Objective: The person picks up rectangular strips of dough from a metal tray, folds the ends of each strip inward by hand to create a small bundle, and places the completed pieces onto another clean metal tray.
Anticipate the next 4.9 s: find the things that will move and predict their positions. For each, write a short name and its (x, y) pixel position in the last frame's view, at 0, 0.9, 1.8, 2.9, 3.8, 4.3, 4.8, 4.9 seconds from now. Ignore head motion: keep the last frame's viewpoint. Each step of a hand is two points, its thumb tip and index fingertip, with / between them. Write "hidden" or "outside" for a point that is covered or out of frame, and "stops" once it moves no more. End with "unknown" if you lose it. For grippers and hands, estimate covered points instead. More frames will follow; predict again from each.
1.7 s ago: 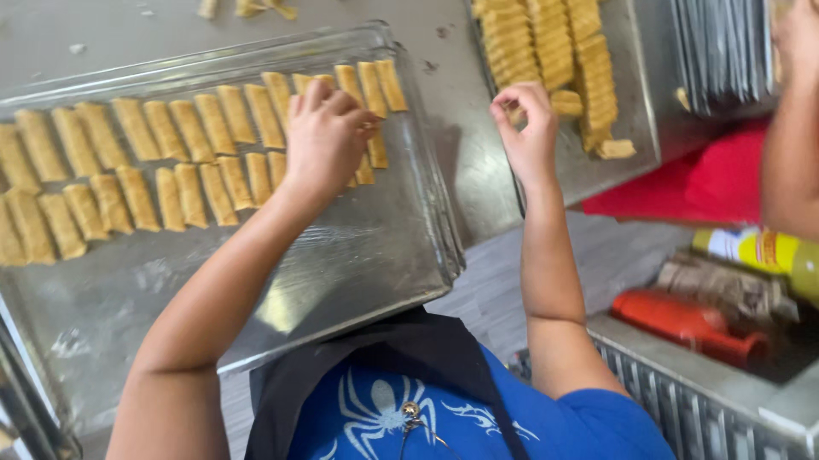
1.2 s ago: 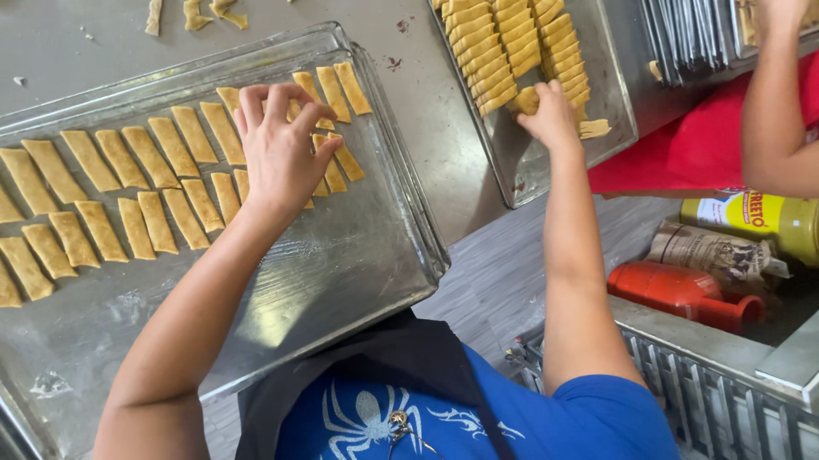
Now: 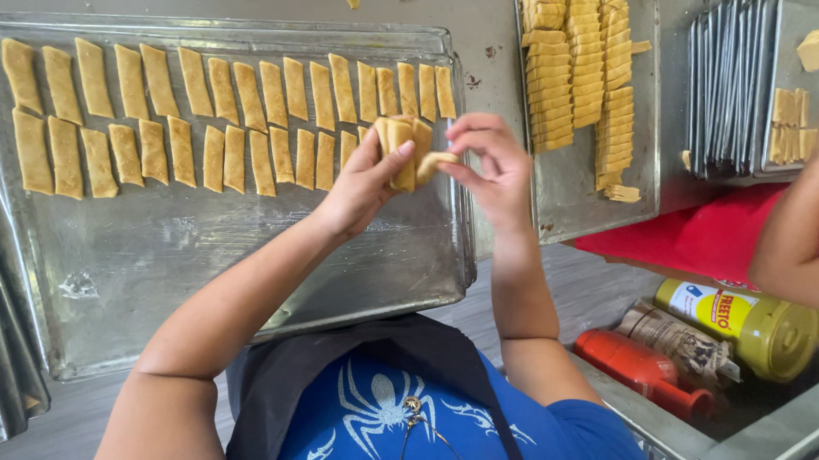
small stack of dough strips: (402, 151) (230, 201) (273, 211) (297, 210) (301, 211) (286, 205) (274, 194) (293, 193)
dough strip: (435, 162) (249, 232) hidden (195, 214) stops
dough strip: hidden hidden hidden hidden (318, 205) (341, 203) (333, 201) (333, 201)
dough strip: hidden hidden hidden hidden hidden hidden (352, 218) (355, 202)
left hand: (404, 145)/(410, 120) (230, 204)/(226, 163) (269, 209)/(278, 174) (294, 207)/(311, 176) (295, 204)/(318, 174) (278, 197)/(293, 160) (275, 181)/(282, 148) (283, 183)/(295, 151)
right hand: (440, 163)/(452, 151) (317, 210)/(318, 197) (328, 222)/(329, 211) (315, 203)/(309, 178) (312, 196)/(308, 186) (341, 186)/(346, 175) (357, 214)/(361, 199) (359, 197)/(363, 179)

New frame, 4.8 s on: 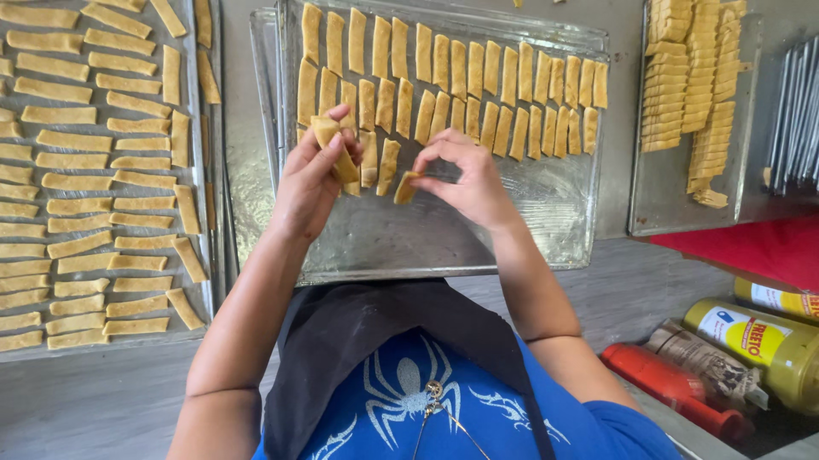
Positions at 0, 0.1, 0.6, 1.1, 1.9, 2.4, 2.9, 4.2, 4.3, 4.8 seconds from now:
small stack of dough strips: (335, 151) (353, 152) (382, 158) (395, 162) (400, 165) (407, 165) (406, 185) (416, 172) (417, 174) (411, 171)
dough strip: (407, 187) (410, 171) hidden hidden hidden hidden (263, 138) stops
dough strip: hidden hidden (409, 177) hidden hidden hidden hidden hidden hidden (279, 144)
dough strip: hidden hidden hidden hidden (422, 182) (319, 158) stops
dough strip: hidden hidden hidden hidden hidden hidden (421, 176) (370, 172) stops
dough strip: hidden hidden hidden hidden hidden hidden hidden (440, 211) (444, 204) (390, 169)
left hand: (338, 137)/(347, 106) (345, 141)/(358, 111) (381, 148)/(393, 129) (399, 151)/(410, 132) (397, 151)/(413, 141) (400, 149)/(420, 138) (408, 167)/(426, 160) (417, 150)/(434, 142) (420, 153)/(435, 145) (411, 144)/(414, 134)
right hand: (411, 184)/(419, 169) (413, 167)/(421, 149) (419, 184)/(432, 176) (417, 165)/(427, 143) (427, 191)/(440, 183) (418, 158)/(427, 138) (421, 177)/(432, 170) (460, 212)/(465, 199) (454, 186)/(456, 173) (423, 156)/(437, 144)

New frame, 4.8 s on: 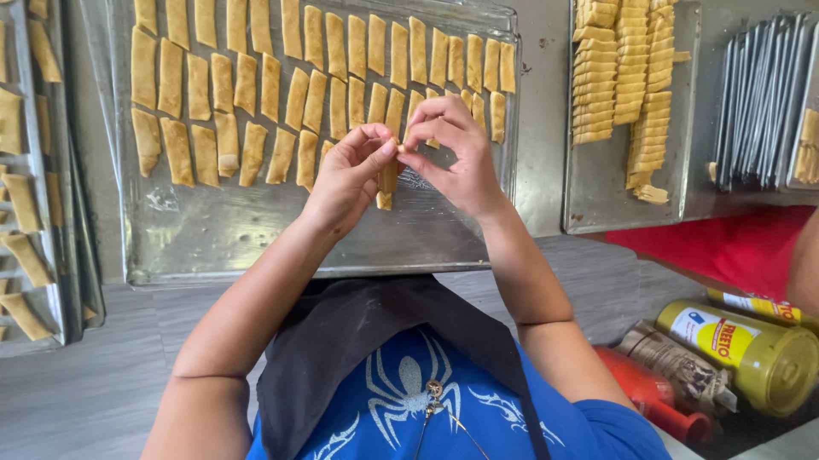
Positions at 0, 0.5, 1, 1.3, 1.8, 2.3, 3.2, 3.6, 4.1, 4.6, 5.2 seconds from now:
small stack of dough strips: (386, 172) (335, 154) hidden hidden hidden hidden hidden hidden hidden hidden hidden
thick block of dough strips: (592, 125) (592, 125) (592, 125) (592, 125) (592, 125) (635, 29) (419, 162) (362, 157) (347, 162) (348, 159) (365, 168)
dough strip: (398, 156) (365, 174) (373, 160) (373, 147) (410, 146) stops
dough strip: hidden hidden hidden hidden hidden hidden hidden (391, 157) (398, 176) (472, 165) (472, 165)
dough strip: hidden hidden hidden hidden hidden hidden hidden hidden hidden (395, 194) (481, 163)
left hand: (386, 145)/(389, 135) (324, 134)/(326, 128) (339, 184)/(334, 154) (342, 182)/(341, 152) (385, 182)/(386, 149) (401, 179)/(408, 151) (424, 199)/(436, 154) (386, 188)/(380, 145) (365, 184)/(358, 148) (370, 181)/(360, 148) (388, 191)/(378, 157)
right hand: (397, 156)/(410, 143) (376, 154)/(384, 143) (396, 179)/(404, 165) (393, 168)/(400, 151) (583, 151)/(571, 154) (584, 74)/(589, 85) (431, 185)/(422, 128) (399, 173)/(402, 157) (403, 158)/(408, 151) (405, 201)/(412, 190) (396, 169)/(402, 153)

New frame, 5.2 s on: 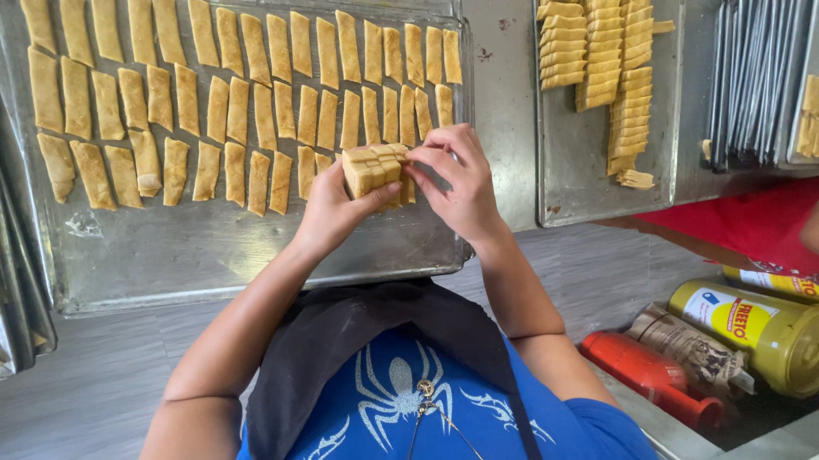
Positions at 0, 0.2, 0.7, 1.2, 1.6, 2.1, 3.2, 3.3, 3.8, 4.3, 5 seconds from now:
thick block of dough strips: (374, 171) (370, 166) (370, 172) (360, 180) (354, 205) (166, 239) (248, 221) (247, 222) (232, 214) (246, 216) (270, 214)
dough strip: (403, 158) (401, 153) (418, 178) (471, 158) stops
dough strip: hidden hidden hidden (425, 201) (448, 184) (489, 155) stops
dough strip: hidden hidden hidden hidden hidden hidden (241, 227) (238, 229) (239, 245) (202, 218) (202, 218)
left hand: (396, 188)/(383, 153) (393, 183)/(380, 153) (394, 187)/(380, 151) (386, 188)/(379, 165) (384, 211)/(376, 175) (208, 233)/(204, 200) (292, 222)/(304, 193) (293, 223)/(307, 195) (273, 209)/(285, 175) (289, 214)/(295, 181) (311, 219)/(300, 171)
right hand: (404, 166)/(409, 151) (405, 174)/(406, 149) (417, 159)/(422, 139) (438, 187)/(442, 174) (394, 181)/(391, 167) (276, 211)/(279, 201) (320, 204)/(314, 189) (321, 206)/(312, 191) (325, 234)/(325, 223) (330, 193)/(328, 176) (325, 214)/(325, 190)

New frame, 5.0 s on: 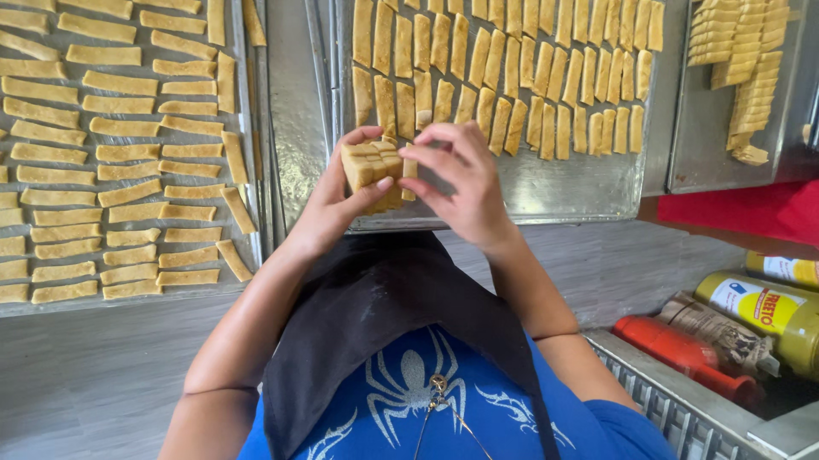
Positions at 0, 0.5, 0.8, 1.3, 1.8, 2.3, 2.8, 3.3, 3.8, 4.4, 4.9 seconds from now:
thick block of dough strips: (372, 172) (376, 164) (393, 165) (366, 165) (348, 159) (387, 167) (390, 169) (380, 160) (394, 167) (402, 159) (414, 163)
dough strip: hidden (431, 165) hidden hidden hidden hidden hidden hidden hidden (315, 181) (315, 181)
dough strip: hidden hidden (427, 145) (403, 162) (336, 185) stops
dough strip: hidden hidden hidden hidden hidden (414, 166) (419, 191) stops
dough strip: hidden hidden hidden hidden hidden hidden hidden hidden hidden (433, 172) (403, 202)
left hand: (387, 183)/(378, 132) (388, 170)/(386, 133) (404, 175)/(403, 137) (383, 171)/(377, 130) (366, 165)/(358, 125) (402, 175)/(403, 136) (404, 177)/(410, 137) (394, 166)/(401, 130) (407, 174)/(417, 135) (416, 164)/(427, 118) (419, 161)/(431, 124)
right hand: (404, 178)/(410, 153) (430, 161)/(439, 150) (415, 171)/(418, 154) (411, 147)/(419, 133) (419, 206)/(430, 194) (412, 172)/(422, 162) (425, 170)/(432, 150) (432, 182)/(442, 168) (434, 198)/(445, 191) (434, 173)/(443, 163) (441, 175)/(453, 151)

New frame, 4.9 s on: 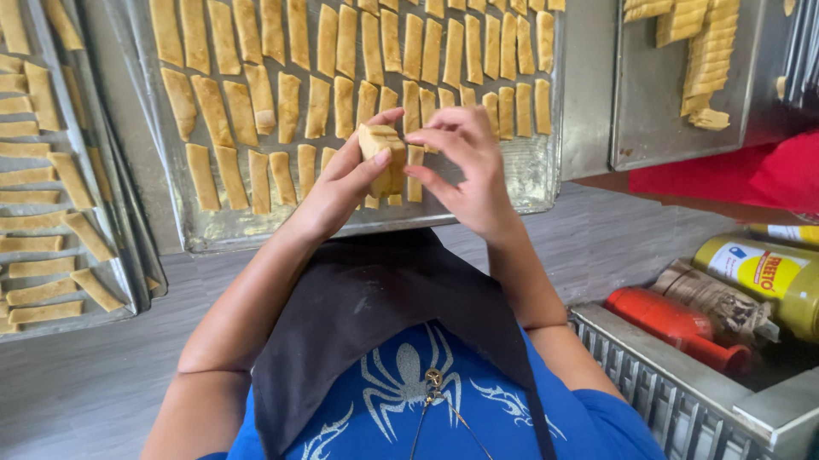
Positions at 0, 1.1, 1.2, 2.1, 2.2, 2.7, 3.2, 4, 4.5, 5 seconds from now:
thick block of dough strips: (381, 156) (357, 155) (363, 159) (362, 163) (363, 163) (378, 161) (370, 163) (351, 156) (388, 159) (379, 159)
dough strip: hidden (406, 201) (409, 185) (390, 183) (390, 183) hidden hidden hidden hidden hidden
dough strip: hidden hidden hidden (403, 191) (384, 202) (384, 202) (384, 202) (384, 202) hidden hidden
dough strip: hidden hidden hidden hidden hidden (385, 158) (385, 193) stops
dough strip: hidden hidden hidden hidden hidden hidden hidden hidden (412, 163) (412, 185)
left hand: (385, 154)/(396, 115) (355, 149)/(378, 118) (361, 153)/(384, 126) (356, 155)/(385, 127) (359, 154)/(388, 129) (388, 165)/(403, 131) (380, 167)/(396, 127) (356, 152)/(378, 113) (390, 153)/(418, 122) (379, 151)/(405, 115)
right hand: (409, 166)/(417, 141) (415, 204)/(423, 193) (415, 181)/(423, 172) (413, 164)/(416, 152) (402, 162)/(410, 145) (398, 170)/(405, 150) (404, 168)/(401, 136) (417, 217)/(421, 203) (408, 165)/(418, 154) (411, 160)/(419, 135)

